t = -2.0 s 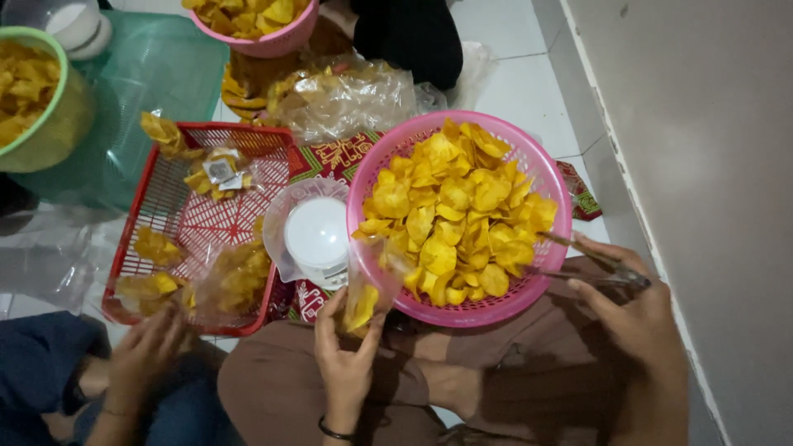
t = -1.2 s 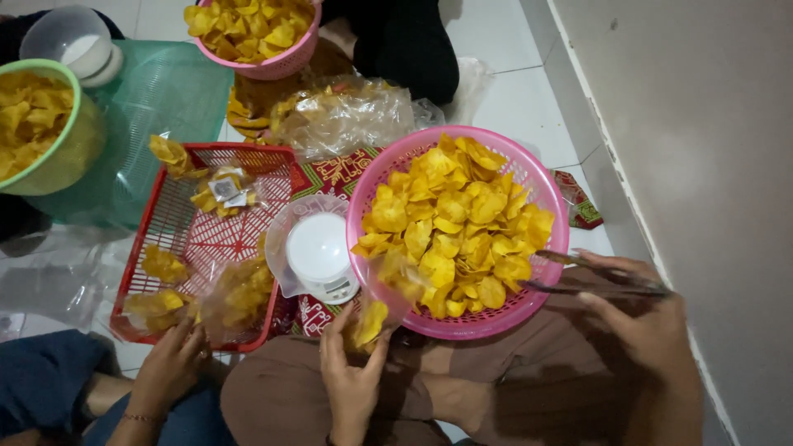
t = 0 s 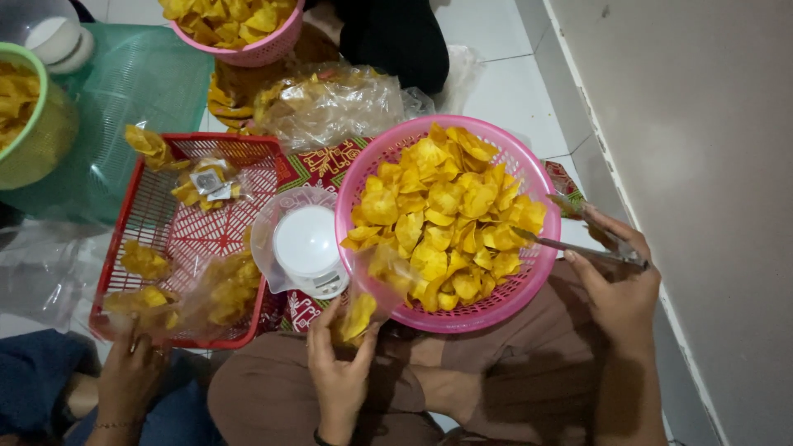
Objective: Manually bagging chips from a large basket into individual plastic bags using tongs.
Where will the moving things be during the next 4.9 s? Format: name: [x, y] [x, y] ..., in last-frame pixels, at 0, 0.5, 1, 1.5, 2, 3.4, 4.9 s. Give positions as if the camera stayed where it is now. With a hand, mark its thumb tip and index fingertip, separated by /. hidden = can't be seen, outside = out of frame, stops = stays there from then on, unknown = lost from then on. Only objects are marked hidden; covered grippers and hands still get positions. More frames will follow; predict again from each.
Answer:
metal tongs: [587, 238] [570, 227] [593, 242] [594, 282] [566, 310] [565, 268] [549, 259]
small clear plastic bag of chips: [367, 299] [367, 300] [373, 304] [395, 296] [401, 298] [348, 318] [366, 301]
left hand: [375, 333]/[338, 298] [376, 333]/[339, 299] [381, 331]/[345, 299] [392, 329]/[358, 294] [399, 327]/[364, 293] [378, 347]/[344, 301] [374, 340]/[342, 302]
right hand: [566, 259]/[593, 216] [563, 242]/[579, 213] [597, 252]/[612, 231] [596, 293]/[612, 276] [554, 323]/[576, 305] [551, 290]/[559, 257] [550, 274]/[557, 245]

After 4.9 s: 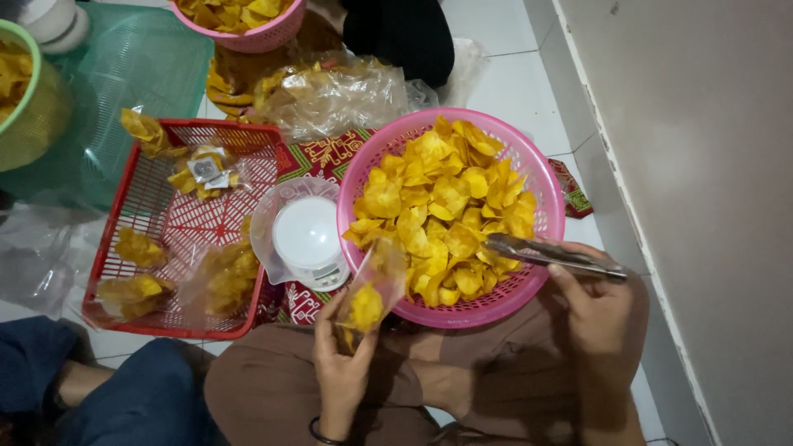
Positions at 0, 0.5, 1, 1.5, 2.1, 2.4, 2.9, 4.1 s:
metal tongs: [555, 256] [579, 264] [577, 281] [542, 293] [627, 276] [615, 274] [612, 265] [599, 262]
small clear plastic bag of chips: [369, 294] [386, 293] [400, 297] [422, 303] [421, 287] [387, 315] [407, 311] [407, 286]
left hand: [377, 332]/[345, 293] [374, 328]/[341, 293] [380, 328]/[351, 293] [403, 331]/[369, 284] [409, 327]/[379, 285] [407, 356]/[405, 298] [411, 347]/[396, 300] [395, 321]/[358, 287]
right hand: [556, 271]/[564, 243] [578, 273]/[583, 253] [580, 296]/[587, 271] [547, 306]/[548, 279] [647, 306]/[656, 260] [633, 303]/[647, 258] [604, 289]/[632, 257] [604, 273]/[620, 253]

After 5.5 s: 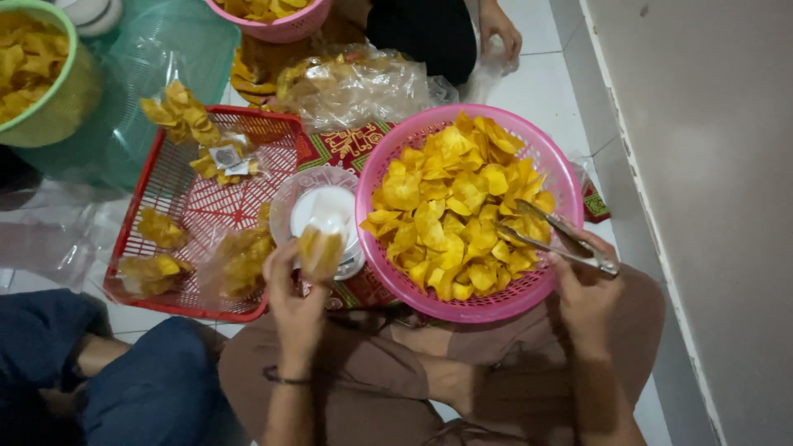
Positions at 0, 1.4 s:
metal tongs: [560, 238] [541, 233]
small clear plastic bag of chips: [322, 248] [320, 222]
left hand: [332, 267]/[305, 241] [370, 319]/[342, 273]
right hand: [553, 259]/[578, 230] [535, 250]/[559, 228]

